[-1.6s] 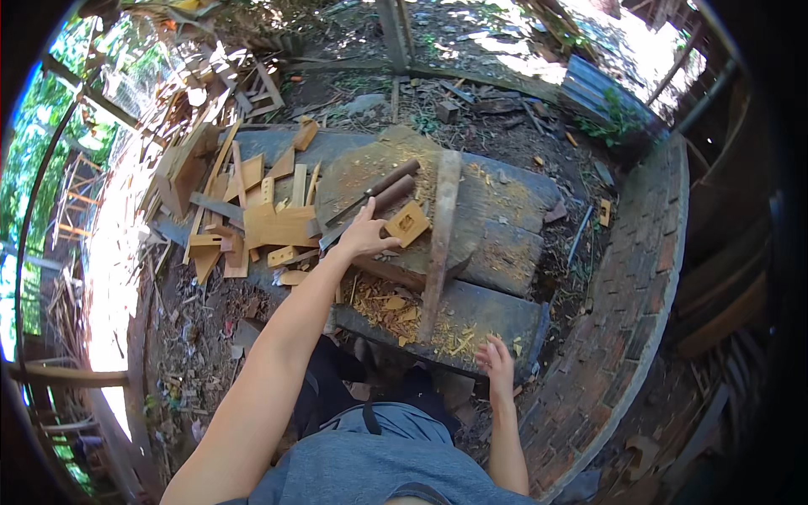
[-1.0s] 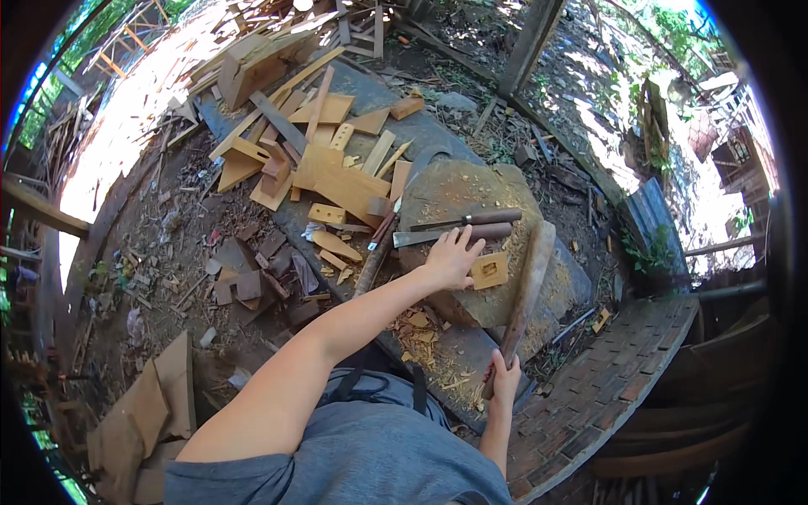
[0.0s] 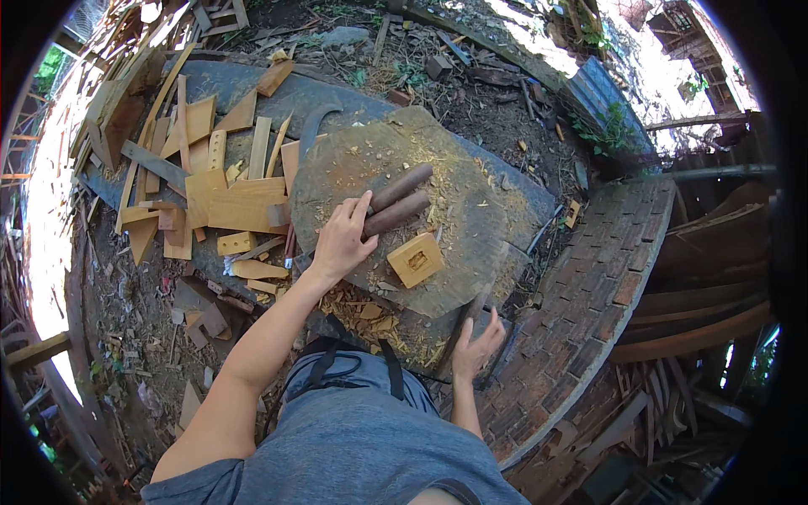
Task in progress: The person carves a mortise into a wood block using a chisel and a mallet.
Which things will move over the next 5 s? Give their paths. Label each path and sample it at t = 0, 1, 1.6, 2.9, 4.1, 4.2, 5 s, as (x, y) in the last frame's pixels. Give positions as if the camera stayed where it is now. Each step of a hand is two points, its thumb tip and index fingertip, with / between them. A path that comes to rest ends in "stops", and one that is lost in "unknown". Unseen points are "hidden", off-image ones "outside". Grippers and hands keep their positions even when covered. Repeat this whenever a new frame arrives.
small mortised wood block: (415, 260) (459, 244) (399, 236) (416, 264) stops
wide-blade chisel with wooden handle: (376, 223) (319, 215) (328, 211) (325, 230) (402, 229) (404, 226) (435, 214)
narrow chisel with dark handle: (384, 198) (325, 182) (333, 179) (459, 354) (393, 319) stops
left hand: (373, 238)/(368, 192) (329, 219)/(308, 185) (339, 215)/(316, 183) (347, 227)/(348, 196) (405, 160)/(394, 170) (411, 156)/(398, 165) (465, 155)/(437, 148)
right hand: (466, 320)/(495, 310) (448, 262)/(474, 220) (390, 257)/(402, 215) (468, 340)/(464, 334) (410, 310)/(456, 297) (418, 319)/(461, 307) (442, 342)/(469, 331)

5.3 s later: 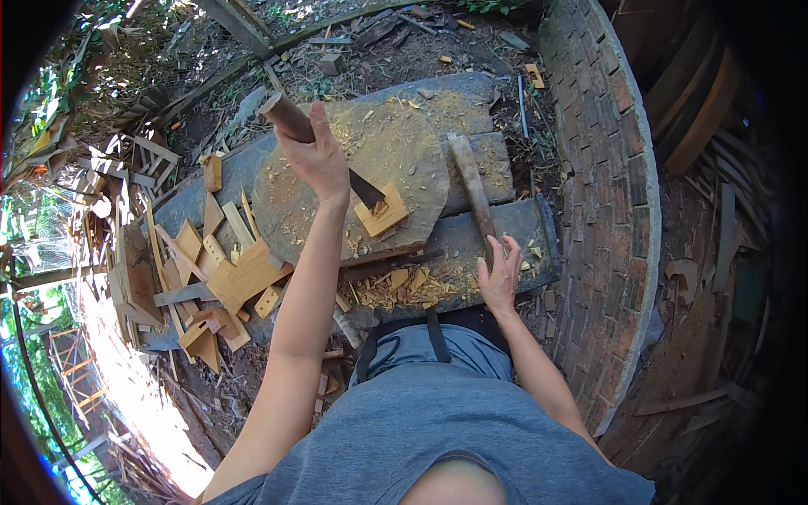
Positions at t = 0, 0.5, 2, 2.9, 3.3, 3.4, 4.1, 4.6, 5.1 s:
long wooden club mallet: (480, 208) (478, 203) (484, 218) (490, 222) (486, 221) (491, 221) (486, 221) (493, 213) (260, 106)
wide-blade chisel with wooden handle: (323, 153) (327, 160) (296, 209) (320, 162) (319, 156) (325, 153) (317, 155) (325, 159) (337, 145)
left hand: (316, 103)/(301, 113) (319, 118)/(295, 122) (220, 216)/(252, 198) (242, 134)/(290, 134) (255, 124)/(301, 127) (259, 121)/(305, 125) (255, 125)/(301, 126) (316, 119)/(318, 129) (353, 130)/(339, 128)
right hand: (481, 262)/(492, 237) (475, 244)/(494, 223) (480, 249)/(489, 243) (484, 257)/(494, 249) (482, 258)/(492, 249) (484, 258)/(495, 249) (483, 259)/(492, 252) (487, 248)/(497, 245) (387, 164)/(392, 82)

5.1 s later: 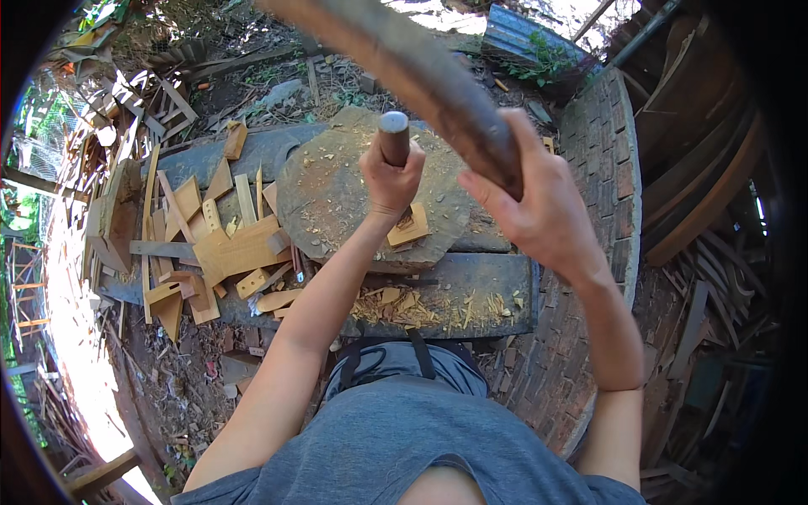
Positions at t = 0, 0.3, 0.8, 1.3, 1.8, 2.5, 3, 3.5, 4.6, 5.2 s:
long wooden club mallet: (427, 86) (454, 80) (472, 82) (422, 140) (445, 138) (486, 266) (463, 261) stops
wide-blade chisel with wooden handle: (394, 151) (392, 149) (395, 144) (401, 155) (405, 154) (399, 159) (400, 165) (410, 264) (353, 174) (359, 178)
left hand: (413, 144)/(400, 138) (411, 145)/(396, 139) (413, 138)/(399, 127) (425, 142)/(408, 126) (422, 151)/(406, 144) (417, 144)/(401, 138) (425, 156)/(411, 162) (442, 239)/(425, 245) (363, 132)/(355, 150) (358, 135)/(358, 158)
right hand: (473, 175)/(490, 117) (472, 154)/(486, 89) (470, 159)/(486, 94) (475, 201)/(483, 127) (485, 200)/(493, 135) (472, 282)/(489, 272) (410, 256)/(418, 206) (406, 253)/(409, 215) (402, 251)/(412, 210) (398, 246)/(422, 213)

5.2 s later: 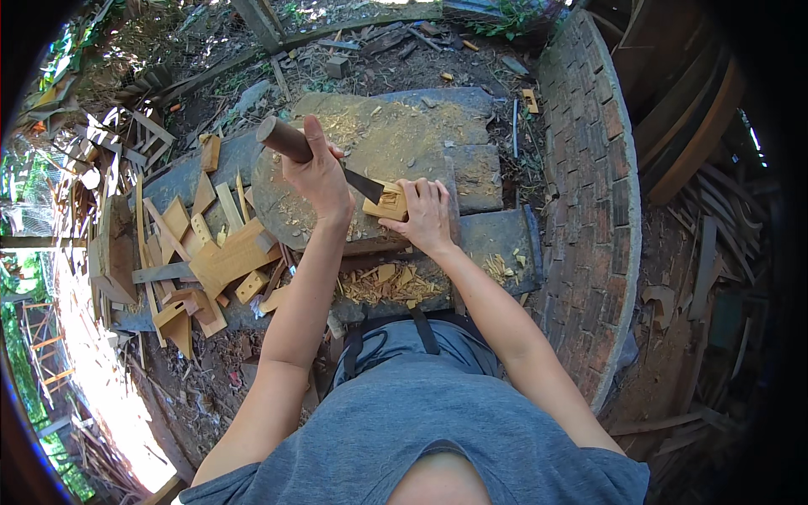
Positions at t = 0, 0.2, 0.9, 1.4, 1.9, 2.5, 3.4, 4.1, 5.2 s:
wide-blade chisel with wooden handle: (319, 160) (320, 160) (325, 157) (342, 135) (363, 130) (377, 124) (382, 119) stops
left hand: (308, 118)/(316, 141) (310, 118)/(317, 140) (324, 119)/(325, 139) (359, 103)/(353, 120) (382, 95)/(375, 122) (402, 92)/(394, 113) (407, 85)/(395, 110) (412, 87)/(400, 107) (413, 90)/(399, 101)
right hand: (383, 221)/(401, 183) (384, 221)/(402, 183) (385, 223)/(402, 185) (384, 223)/(399, 184) (383, 224)/(399, 184) (383, 225)/(397, 184) (382, 226)/(397, 185) (383, 226)/(397, 185) (426, 220)/(446, 193)

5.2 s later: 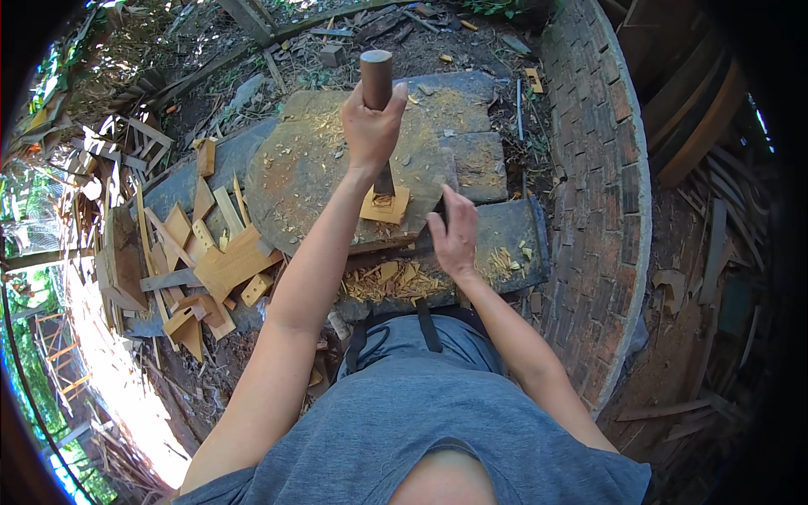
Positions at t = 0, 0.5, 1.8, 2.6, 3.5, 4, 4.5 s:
long wooden club mallet: (449, 183) (453, 218) (517, 71) (478, 130) (487, 220) stops
wide-blade chisel with wooden handle: (379, 120) (381, 117) (375, 128) (381, 126) (370, 145) (376, 254) (407, 280)
left hand: (404, 85)/(389, 98) (400, 79)/(391, 90) (395, 122)/(381, 110) (405, 118)/(387, 106) (401, 133)/(385, 139) (422, 233)/(399, 236) (445, 306)/(425, 293)
right hand: (427, 219)/(447, 190) (446, 253)/(466, 229) (469, 140)/outside (481, 193)/(500, 153) (383, 231)/(399, 181) (392, 223)/(397, 184) (390, 226)/(395, 180)

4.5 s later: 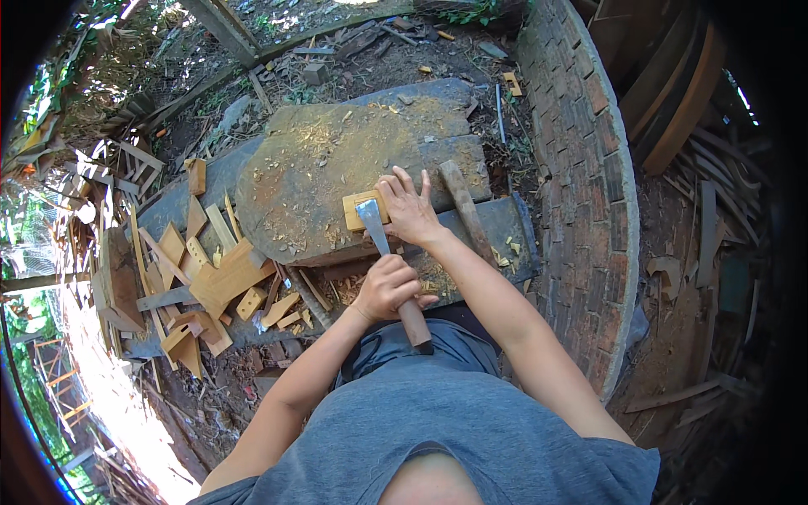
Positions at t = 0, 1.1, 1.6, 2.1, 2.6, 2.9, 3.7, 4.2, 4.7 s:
wide-blade chisel with wooden handle: (394, 278) (328, 143) (331, 136) (339, 132) (330, 137) stops
left hand: (434, 301)/(413, 290) (340, 100)/(332, 123) (347, 94)/(340, 115) (359, 93)/(347, 119) (350, 97)/(337, 118) (342, 95)/(334, 117) (341, 95)/(332, 119) (340, 97)/(330, 118) (346, 98)/(336, 116)

